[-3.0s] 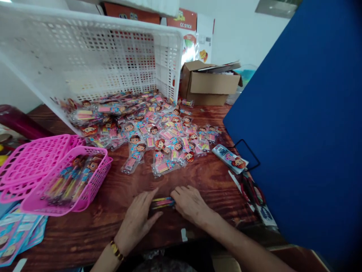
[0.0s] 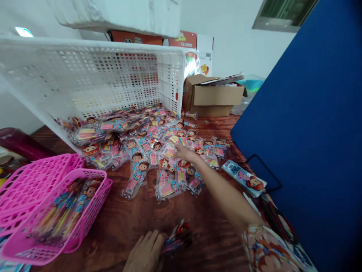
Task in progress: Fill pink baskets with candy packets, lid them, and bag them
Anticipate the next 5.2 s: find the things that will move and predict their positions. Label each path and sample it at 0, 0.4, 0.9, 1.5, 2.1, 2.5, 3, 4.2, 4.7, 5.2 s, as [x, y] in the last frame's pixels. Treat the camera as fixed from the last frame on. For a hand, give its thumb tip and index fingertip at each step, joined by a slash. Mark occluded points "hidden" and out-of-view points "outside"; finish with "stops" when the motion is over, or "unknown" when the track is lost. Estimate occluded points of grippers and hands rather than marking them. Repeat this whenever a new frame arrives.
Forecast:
bundle of candy packets: [177, 238] [177, 238] [176, 237] [176, 240] [177, 238] [177, 238] [175, 240] [175, 240] [175, 239] [176, 247]
candy packet with red-haired girl: hidden hidden hidden hidden hidden [197, 179] [208, 191] hidden [213, 187] [215, 190]
left hand: [152, 253]/[165, 237] [154, 253]/[166, 237] [154, 251]/[164, 236] [156, 256]/[167, 239] [156, 255]/[166, 239] [156, 254]/[166, 239] [157, 255]/[167, 238] [158, 252]/[165, 236] [160, 252]/[165, 236] [160, 256]/[170, 243]
right hand: [173, 158]/[173, 152] [187, 149]/[189, 145] [170, 175]/[163, 164] [187, 175]/[184, 177] [195, 177]/[190, 175] [199, 182]/[192, 170] [205, 194]/[194, 183] unknown

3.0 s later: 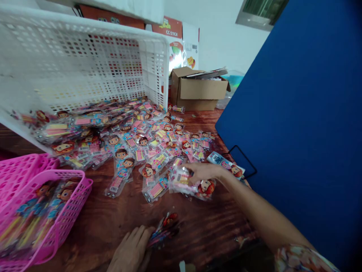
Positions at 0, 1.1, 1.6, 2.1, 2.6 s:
bundle of candy packets: [163, 231] [163, 231] [162, 231] [163, 237] [160, 253]
candy packet with red-haired girl: [193, 182] hidden [199, 178] [200, 180] [200, 197]
left hand: [145, 248]/[154, 231] [145, 245]/[153, 229] [148, 245]/[152, 230] [147, 248]/[157, 235] [146, 267]/[153, 251]

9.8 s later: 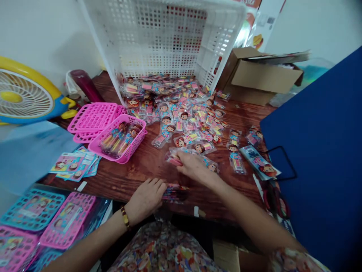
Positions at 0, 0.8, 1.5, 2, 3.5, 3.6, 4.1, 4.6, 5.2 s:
bundle of candy packets: [174, 193] [160, 188] [158, 188] [169, 190] [175, 185] stops
candy packet with cartoon boy: [206, 164] [206, 164] [206, 164] [206, 164] [201, 159] [207, 152] [233, 162] [233, 183] hidden
candy packet with cartoon boy: [193, 149] [193, 149] [193, 149] [193, 149] [194, 152] [200, 147] [228, 155] [210, 165] [194, 171]
left hand: [160, 199]/[167, 186] [159, 197]/[154, 174] [160, 197]/[154, 172] [166, 195]/[175, 169] [160, 189]/[172, 170] stops
right hand: [179, 166]/[178, 159] [166, 196]/[162, 175] [167, 198]/[161, 177] [167, 192]/[164, 180] [196, 160]/[197, 149] [199, 156]/[197, 146] [227, 160]/[227, 158] [229, 175]/[230, 174] [199, 177]/[199, 171]

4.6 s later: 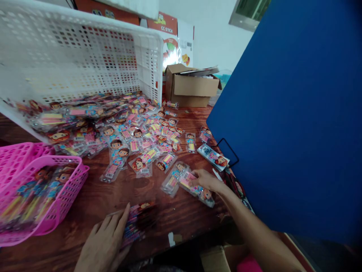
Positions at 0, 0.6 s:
candy packet with cartoon boy: [174, 178] [160, 192]
right hand: [193, 181]/[193, 179] [166, 196]/[164, 190]

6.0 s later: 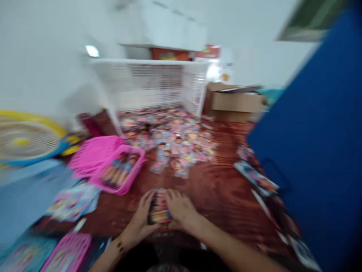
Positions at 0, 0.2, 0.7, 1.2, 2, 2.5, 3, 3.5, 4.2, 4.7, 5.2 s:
bundle of candy packets: [160, 207] [156, 209] [160, 208] [167, 198] [150, 173] [142, 180] [143, 185] [146, 184] [148, 182] [148, 180] hidden
pink basket with candy packets: [119, 169] [119, 169] [119, 170] [130, 175] [149, 183] [150, 185] [149, 185] [149, 185] [147, 185] [144, 184] hidden
yellow candy packet with red-haired girl: hidden hidden hidden hidden hidden hidden hidden hidden hidden [180, 167] [183, 207]
left hand: [164, 220]/[158, 192] [159, 230]/[148, 192] [101, 182]/[83, 177] unknown
right hand: [167, 221]/[163, 198] [166, 222]/[159, 195] [169, 218]/[164, 197] [174, 211]/[173, 188] [147, 182]/[154, 162] [140, 190]/[151, 168] unknown

